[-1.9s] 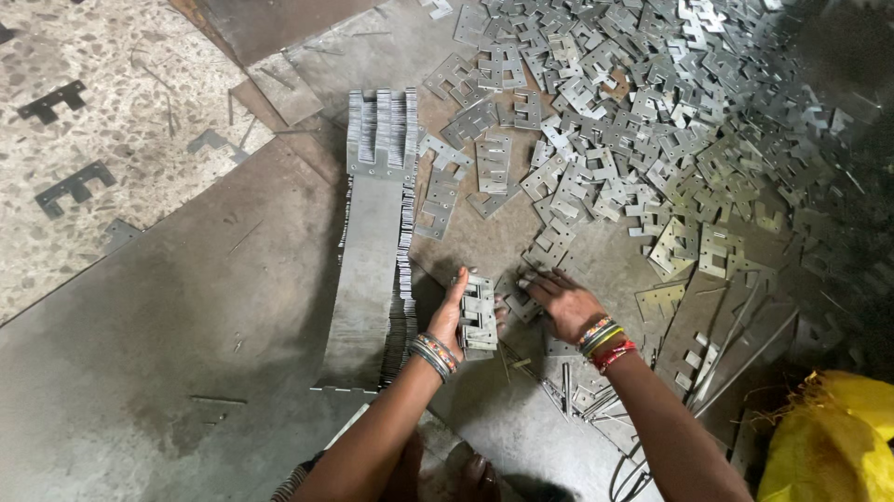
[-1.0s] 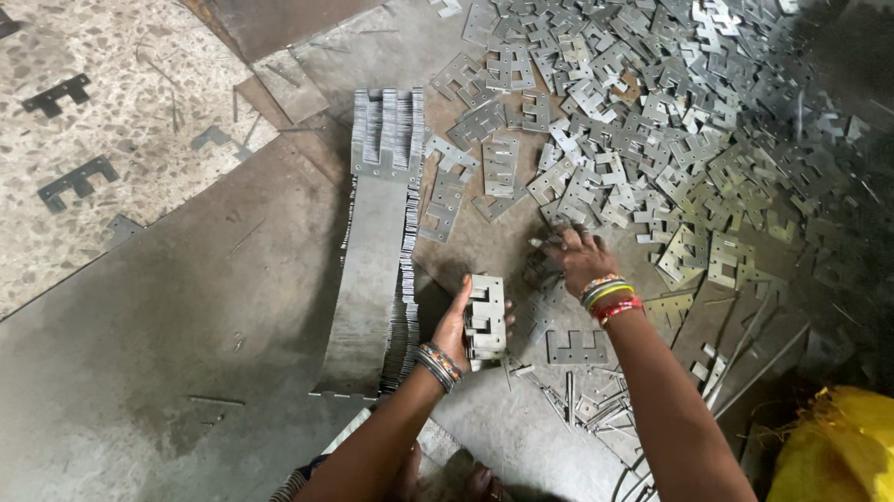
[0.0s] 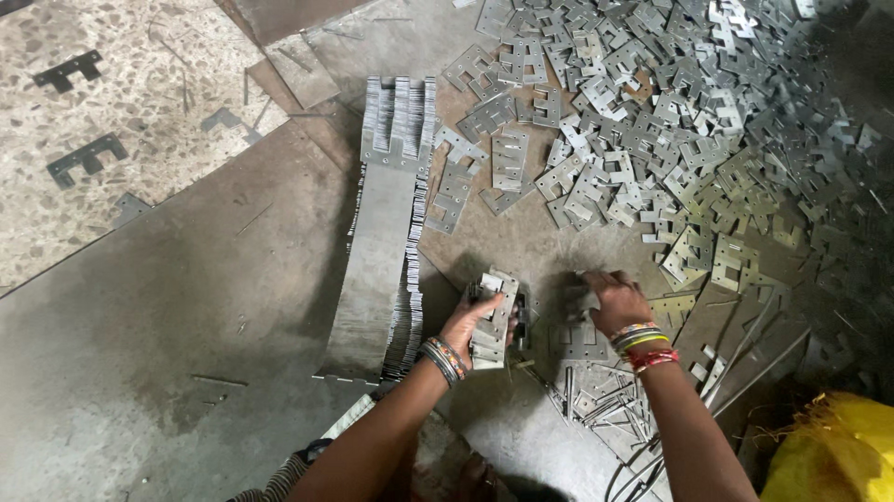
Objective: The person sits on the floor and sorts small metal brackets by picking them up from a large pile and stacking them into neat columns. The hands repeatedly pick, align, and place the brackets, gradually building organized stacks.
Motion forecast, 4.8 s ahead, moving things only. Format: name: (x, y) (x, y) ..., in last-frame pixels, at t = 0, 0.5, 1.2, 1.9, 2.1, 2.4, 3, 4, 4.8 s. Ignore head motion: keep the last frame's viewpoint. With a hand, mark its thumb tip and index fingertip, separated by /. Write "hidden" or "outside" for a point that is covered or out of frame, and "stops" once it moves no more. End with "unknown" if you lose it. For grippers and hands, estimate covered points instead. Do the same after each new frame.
thick stack of E-shaped metal brackets: (493, 321) (496, 321) (498, 321) (484, 312) (482, 310) (481, 306) (474, 286) (419, 245) (500, 300)
E-shaped metal bracket: (581, 342) (581, 342) (577, 318) (486, 315) (485, 313) hidden hidden hidden hidden
E-shaped metal bracket: hidden (520, 320) (519, 322) (525, 306) (521, 305) (537, 306) (474, 286) hidden hidden
left hand: (500, 296)/(505, 294) (480, 281)/(506, 293) (489, 283)/(502, 291) (482, 275)/(492, 283) (481, 275)/(489, 282) (489, 276)/(489, 278) (460, 255)/(483, 257) (390, 214)/(418, 207) (495, 263)/(508, 272)
right hand: (591, 308)/(585, 270) (590, 320)/(588, 292) (592, 329)/(587, 313) (516, 320)/(544, 297) (516, 322)/(542, 297) (545, 306)/(549, 292) (476, 204)/(489, 174) (535, 264)/(534, 228) (559, 291)/(574, 261)

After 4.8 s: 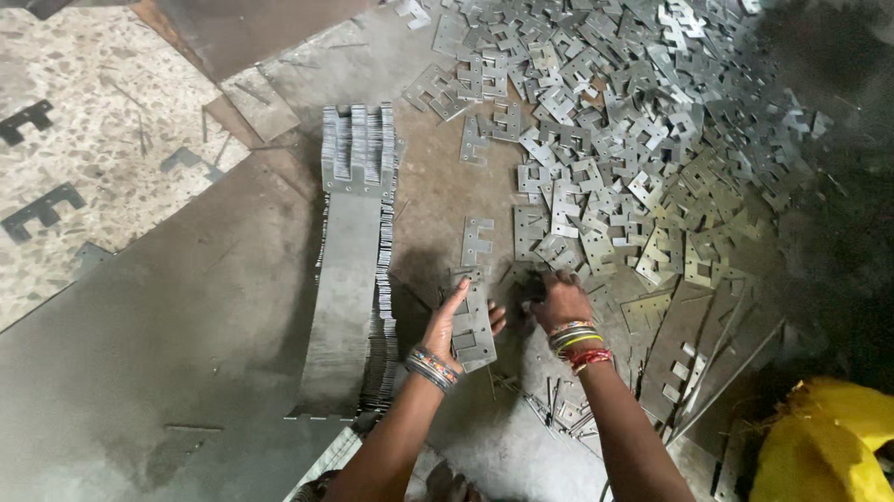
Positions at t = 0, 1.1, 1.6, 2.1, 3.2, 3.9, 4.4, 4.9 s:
thick stack of E-shaped metal brackets: (471, 321) (479, 336) (482, 332) (480, 333) (472, 331) (488, 344) (490, 340) (494, 336)
left hand: (463, 284)/(478, 292) (448, 287)/(487, 302) (475, 312)/(483, 301) (469, 302)/(484, 301) (449, 294)/(472, 303) (470, 298)/(495, 318) (469, 303)/(493, 309) (482, 310)/(496, 314)
right hand: (533, 306)/(546, 274) (547, 296)/(561, 266) (559, 303)/(557, 288) (544, 294)/(559, 279) (546, 288)/(542, 271) (555, 324)/(560, 303) (548, 329)/(572, 316) (583, 288)/(594, 264)

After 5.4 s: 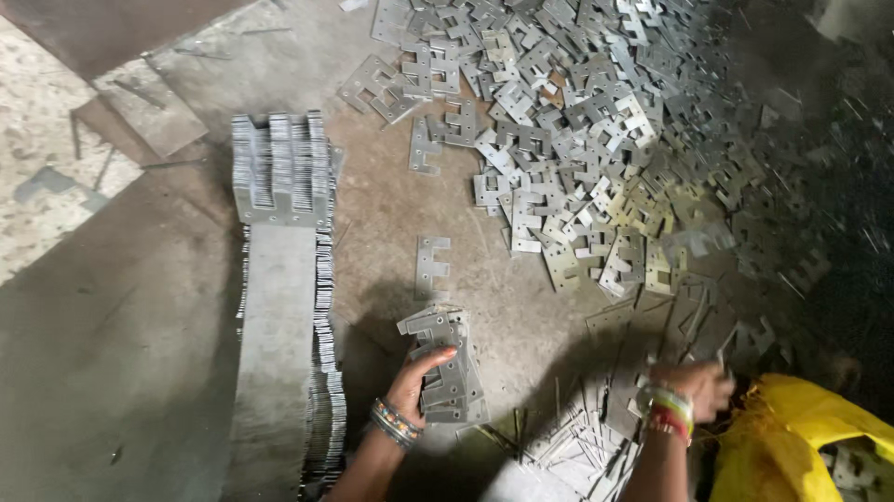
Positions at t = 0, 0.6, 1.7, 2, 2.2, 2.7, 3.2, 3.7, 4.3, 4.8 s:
thick stack of E-shaped metal brackets: (447, 368) (487, 368) (465, 370) (465, 367) (462, 378) (448, 368) (431, 363) (458, 367) (465, 354) (465, 376)
long bent metal wire rods: (691, 356) (712, 379) (649, 210) (605, 262) (575, 300) (529, 258) (509, 234) (639, 367) (683, 436) outside
left hand: (446, 355)/(446, 339) (488, 349)/(490, 345) (461, 349)/(473, 345) (464, 346)/(475, 343) (461, 352)/(467, 347) (447, 348)/(454, 347) (425, 338)/(437, 334) (451, 339)/(459, 332) (457, 329)/(465, 328) (454, 340)/(466, 333)
right hand: (667, 351)/(727, 367) (685, 382)/(697, 382) (628, 221)/(634, 211) (585, 289)/(606, 255) (560, 344)/(581, 307) (549, 295)/(560, 250) (535, 264)/(539, 240) (652, 396)/(663, 364) (672, 470)/(685, 434) outside

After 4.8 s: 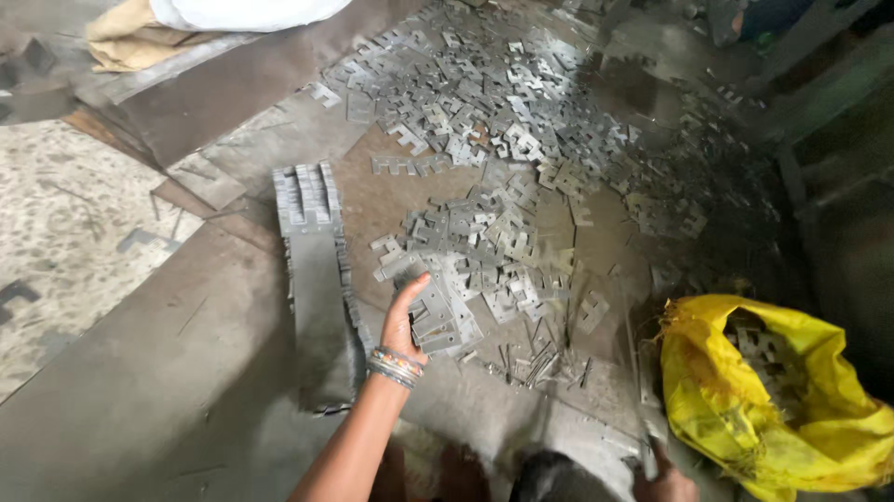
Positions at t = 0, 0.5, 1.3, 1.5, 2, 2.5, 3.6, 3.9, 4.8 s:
thick stack of E-shaped metal brackets: (436, 307) (401, 342) (409, 400) (422, 401) (449, 397) (442, 376) (348, 319) (295, 281) (328, 316)
long bent metal wire rods: (640, 397) (627, 392) (610, 413) (611, 423) (612, 363) (613, 309) stops
left hand: (420, 278)/(430, 278) (389, 314)/(396, 311) (396, 371)/(407, 368) (413, 369)/(425, 369) (439, 366)/(458, 370) (437, 355)/(448, 351) (395, 323)/(389, 319) (386, 301)/(380, 279) (318, 351)/(332, 296)
right hand: (628, 457)/(649, 423) (608, 454)/(644, 429) (600, 489)/(632, 463) (602, 484)/(627, 456) (627, 439)/(649, 410) (551, 325)/(552, 305) (413, 312)/(406, 296) (358, 294)/(359, 273) (319, 330)/(327, 270)

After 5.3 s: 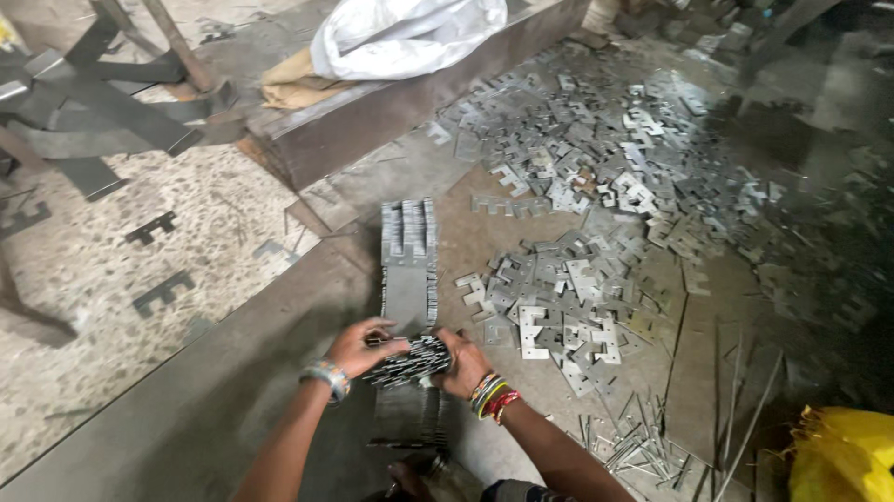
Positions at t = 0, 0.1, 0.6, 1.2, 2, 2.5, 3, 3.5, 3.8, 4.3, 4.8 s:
thick stack of E-shaped metal brackets: (407, 360) (401, 358) (412, 350) (414, 348) (405, 266) stops
thin stack of E-shaped metal brackets: hidden hidden hidden hidden hidden hidden hidden (504, 310) (509, 341) (512, 344) (505, 361)
left hand: (404, 350)/(393, 325) (359, 330)/(375, 334) (364, 323)/(394, 313) (417, 369)/(411, 327) (425, 294)/(427, 243) (456, 293)/(455, 250) (513, 287)/(505, 273) (512, 314)/(502, 293) (517, 336)/(510, 326) (515, 320)/(531, 337) (504, 330)/(524, 350)
right hand: (434, 377)/(431, 336) (431, 372)/(431, 329) (429, 381)/(448, 326) (428, 415)/(434, 378) (391, 457)/(397, 431) (445, 427)/(441, 387) (564, 331)/(561, 301) (557, 377)/(564, 353) (564, 358)/(579, 339) (552, 335)/(569, 317) (588, 345)/(594, 338)

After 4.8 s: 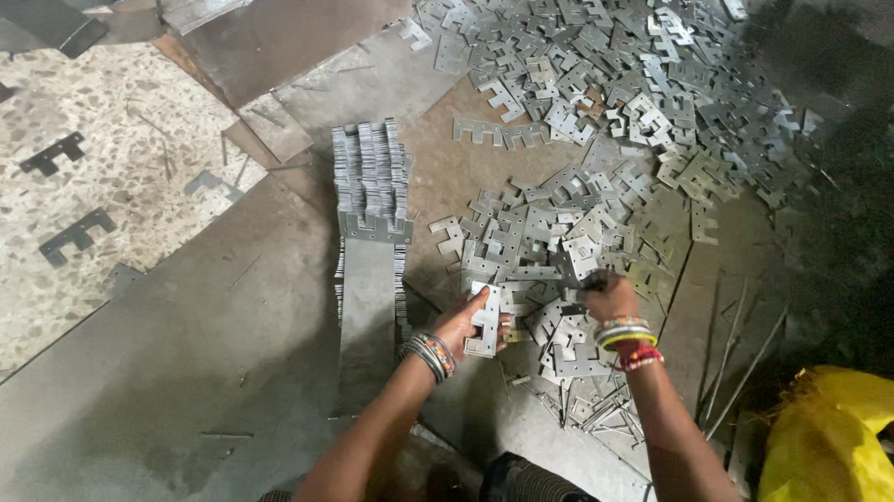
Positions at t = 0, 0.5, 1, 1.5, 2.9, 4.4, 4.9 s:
thin stack of E-shaped metal brackets: (483, 319) (485, 323) (481, 327) (488, 328) (477, 358) (495, 369) (493, 370)
left hand: (484, 285)/(506, 305) (470, 285)/(505, 307) (480, 295)/(499, 313) (503, 322)/(497, 306) (483, 358)/(481, 347) (491, 341)/(509, 345) (478, 334)/(505, 344)
right hand: (578, 297)/(584, 288) (573, 333)/(554, 307) (582, 323)/(582, 310) (577, 324)/(568, 312) (513, 292)/(514, 263) (585, 352)/(579, 331) (580, 369)/(561, 338)

